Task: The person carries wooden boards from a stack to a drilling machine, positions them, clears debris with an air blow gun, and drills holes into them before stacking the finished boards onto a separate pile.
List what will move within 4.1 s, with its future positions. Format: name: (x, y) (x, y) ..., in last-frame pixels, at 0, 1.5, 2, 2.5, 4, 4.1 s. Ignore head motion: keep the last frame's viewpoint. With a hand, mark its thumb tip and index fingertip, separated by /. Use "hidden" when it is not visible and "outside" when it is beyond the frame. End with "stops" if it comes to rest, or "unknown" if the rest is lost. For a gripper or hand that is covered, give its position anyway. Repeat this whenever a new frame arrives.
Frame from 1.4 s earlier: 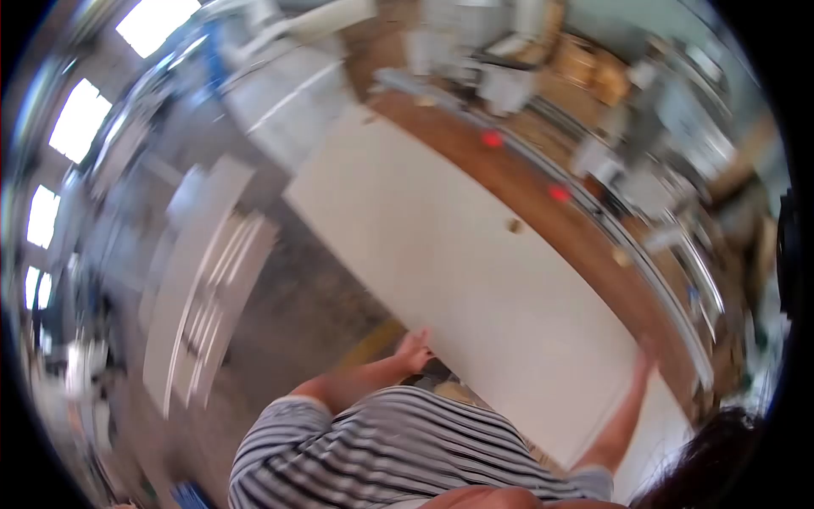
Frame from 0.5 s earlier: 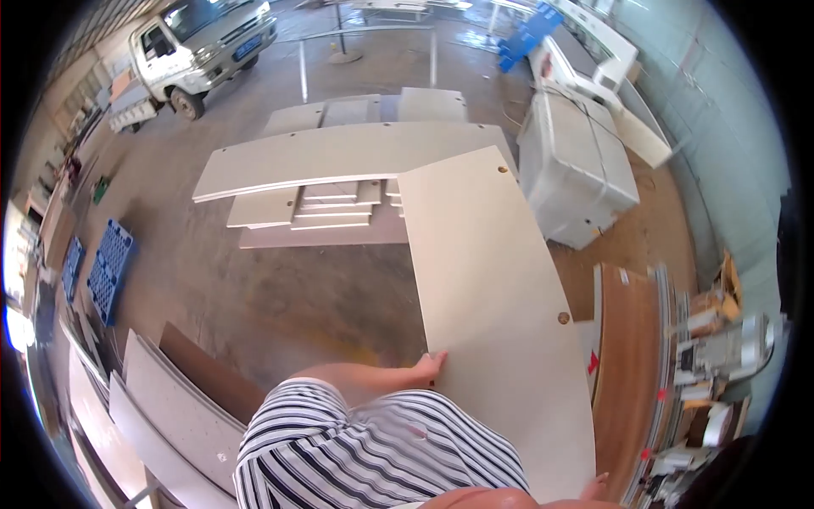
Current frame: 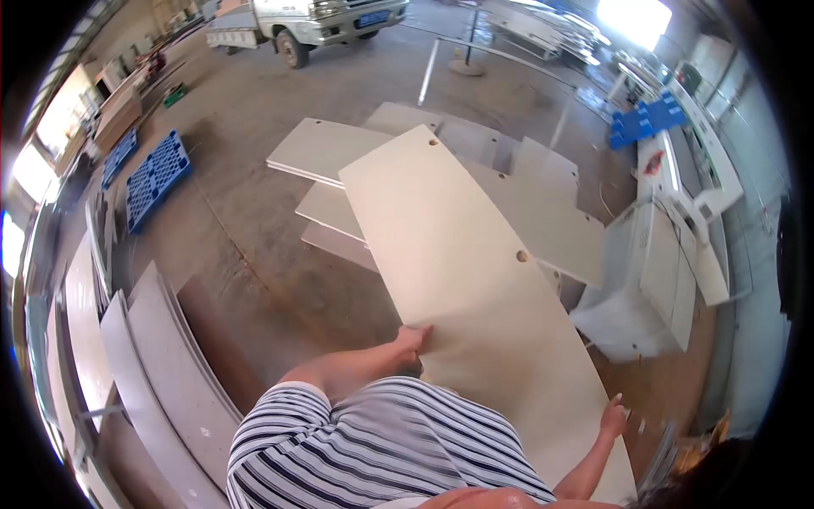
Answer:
cream board with round holes: (471, 299) (302, 166) stops
cream board with printed grey back: (178, 375) (178, 375) (178, 375) (178, 375) (224, 467) (227, 458)
left hand: (428, 326)/(425, 329) (351, 333)/(352, 339) (318, 448)/(322, 447) (332, 481)/(337, 478) outside outside/(330, 504)
right hand: (619, 395)/(613, 413) (432, 220)/(435, 222) (291, 301)/(297, 301) (239, 438)/(238, 432) (220, 442)/(231, 451) (213, 433)/(220, 436)

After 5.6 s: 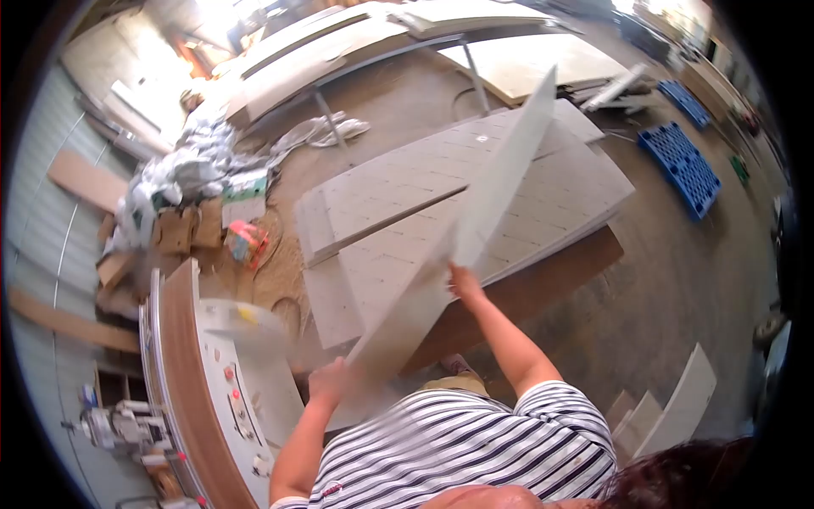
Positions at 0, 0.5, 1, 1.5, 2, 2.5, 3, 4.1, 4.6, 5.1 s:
cream board with printed grey back: (445, 261) (390, 374) (331, 424) (234, 421) (207, 389) (187, 339) (204, 330) (168, 377) (160, 384) (180, 387)
yellow air blow gun: (246, 314) (246, 314) (246, 314) hidden hidden hidden hidden (258, 343) (209, 422) (275, 493)
left hand: (360, 373)/(337, 372) (277, 499)/(257, 499) outside outside (228, 506)/outside (183, 413)/(180, 417) (229, 411)/(212, 404) (224, 418)/(202, 411) (213, 417)/(220, 414) (271, 484)/(279, 486)
right hand: (449, 267)/(449, 272) (464, 271)/(456, 277) (364, 333)/(357, 341) (269, 361)/(266, 367) (225, 318)/(230, 330) (207, 265)/(205, 276) (245, 307)/(249, 312) (259, 340)/(258, 339) (208, 420)/(209, 425) (208, 360)/(214, 363)

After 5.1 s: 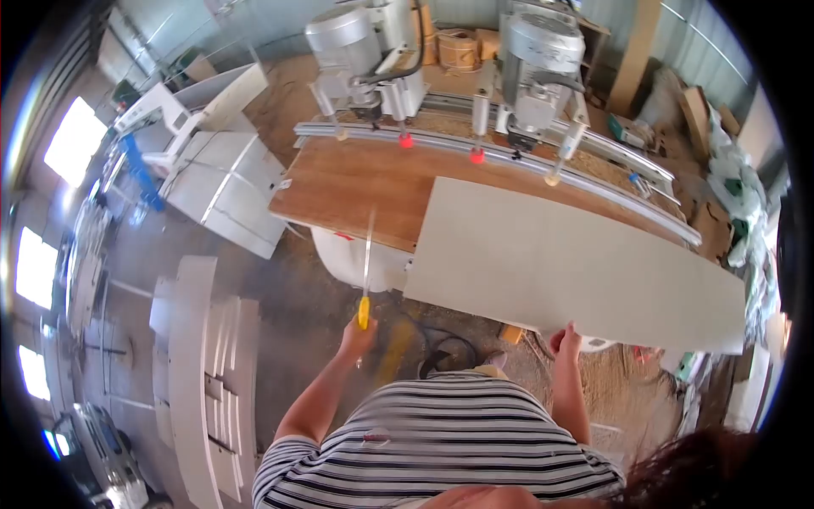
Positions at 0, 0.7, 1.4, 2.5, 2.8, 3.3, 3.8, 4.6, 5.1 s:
cream board with printed grey back: (566, 267) (611, 255) (610, 254) (619, 254) (619, 254) (632, 253) (629, 248) (553, 250) (541, 229)
yellow air blow gun: (364, 312) (448, 268) (438, 293) (423, 320) (382, 329) (424, 269) (429, 261) (307, 270) (367, 257)
left hand: (375, 319)/(370, 321) (437, 278)/(437, 266) (448, 304)/(442, 302) (432, 333)/(430, 342) (399, 344)/(401, 348) (443, 277)/(441, 278) (452, 266)/(443, 268) (324, 269)/(328, 276) (386, 255)/(384, 257)
right hand: (571, 322)/(561, 333) (613, 309)/(602, 320) (583, 295)/(575, 302) (584, 293)/(574, 303) (591, 298)/(580, 308) (620, 305)/(608, 311) (640, 312)/(631, 317) (523, 313)/(515, 311) (583, 305)/(570, 308)

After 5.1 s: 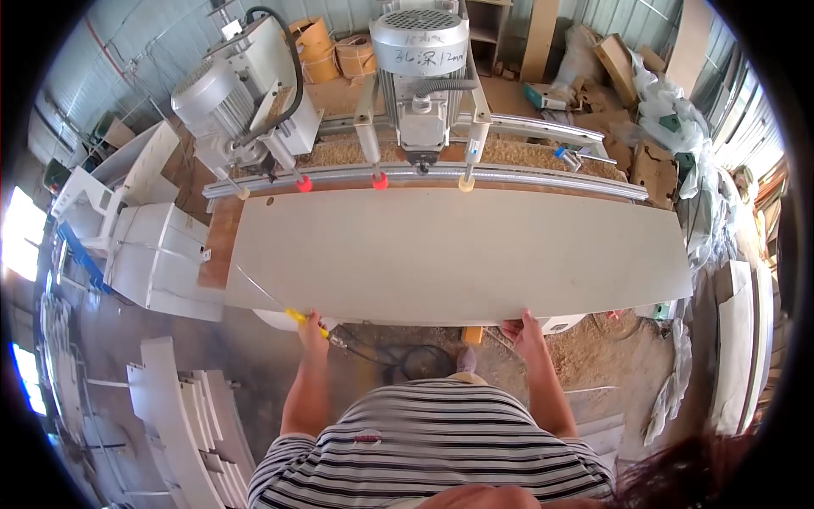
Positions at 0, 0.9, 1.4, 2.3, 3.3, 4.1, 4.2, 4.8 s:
cream board with printed grey back: (458, 255) (454, 246) (457, 248) (474, 246) (482, 244) (437, 267) (428, 259) (370, 246)
yellow air blow gun: (296, 317) (363, 346) (361, 348) (337, 367) (386, 313) (383, 323) (361, 323) (278, 293)
left hand: (314, 310)/(313, 312) (374, 357)/(370, 357) (374, 359)/(372, 362) (350, 384)/(350, 380) (405, 309)/(405, 311) (401, 316)/(398, 319) (378, 316)/(376, 317) (290, 292)/(293, 298)
right hand: (529, 307)/(516, 314) (523, 288)/(511, 303) (523, 289)/(507, 303) (521, 293)/(508, 304) (642, 288)/(640, 287) (611, 323)/(609, 326) (596, 323)/(594, 325) (524, 299)/(518, 305)

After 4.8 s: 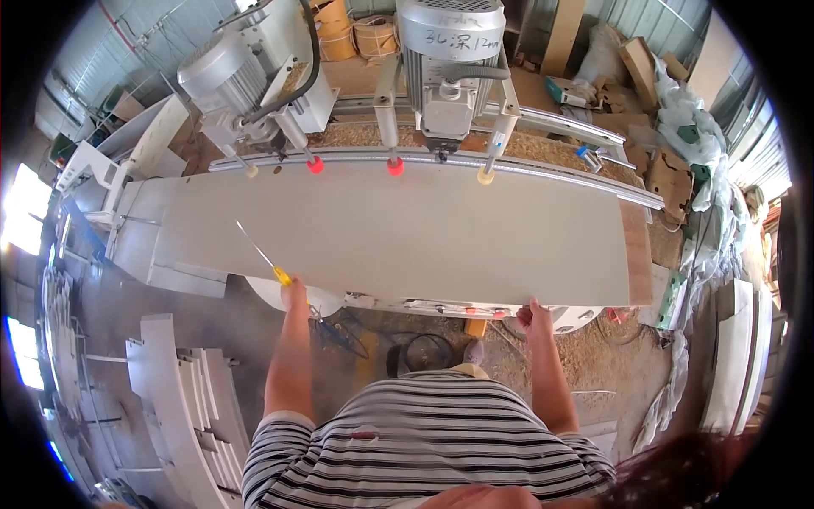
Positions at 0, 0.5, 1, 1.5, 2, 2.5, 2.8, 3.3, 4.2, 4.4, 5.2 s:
cream board with printed grey back: (382, 233) (358, 237) (361, 243) (386, 240) (405, 239) (426, 233) (421, 225) (337, 226) (270, 235) (266, 238) (259, 238)
yellow air blow gun: (282, 276) (311, 298) (342, 354) (312, 368) (360, 387) (387, 365) (330, 345) (375, 361) (327, 364) (324, 372) (327, 372)
left hand: (295, 275)/(298, 282) (320, 305)/(319, 311) (352, 367)/(348, 373) (340, 386)/(341, 385) (365, 398)/(362, 393) (400, 374)/(398, 372) (355, 354)/(357, 355) (389, 374)/(390, 374) (341, 379)/(340, 376) (338, 386)/(337, 381) (338, 386)/(335, 386)
right hand: (535, 299)/(528, 305) (536, 296)/(527, 307) (535, 297)/(528, 308) (550, 298)/(544, 312) (601, 300)/(623, 291) (601, 312)/(624, 276) (593, 311)/(615, 277) (498, 307)/(519, 276) (430, 307)/(451, 274) (429, 306)/(448, 275) (424, 305)/(442, 275)

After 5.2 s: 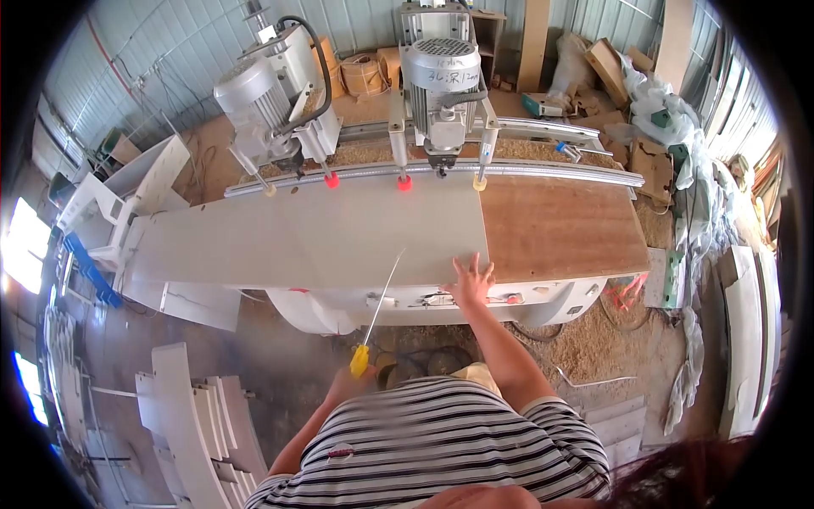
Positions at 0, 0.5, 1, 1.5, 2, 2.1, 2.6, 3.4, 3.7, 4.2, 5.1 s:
cream board with printed grey back: (290, 235) (296, 241) (296, 241) (296, 241) (296, 241) (296, 241) (296, 241) hidden hidden (395, 221) (320, 242)
yellow air blow gun: (360, 360) (369, 365) (389, 372) (293, 376) (248, 369) (244, 368) (317, 360) (591, 334) (571, 320) (571, 315) (573, 311)
left hand: (372, 371)/(368, 375) (378, 376)/(376, 380) (392, 394)/(393, 385) (316, 376)/(320, 376) (265, 361)/(269, 366) (261, 360)/(265, 365) (330, 372)/(332, 375) (481, 333)/(476, 335) (488, 319)/(484, 329) (433, 273)/(442, 285) (415, 294)/(410, 295)
right hand: (444, 288)/(457, 259) (456, 316)/(458, 302) (490, 334)/(492, 332) (492, 339)/(497, 340) (475, 335)/(477, 334) (477, 335)/(479, 334) (495, 338)/(497, 338) (594, 329)/(597, 330) (581, 317)/(574, 322) (560, 318)/(557, 324) (480, 293)/(478, 293)

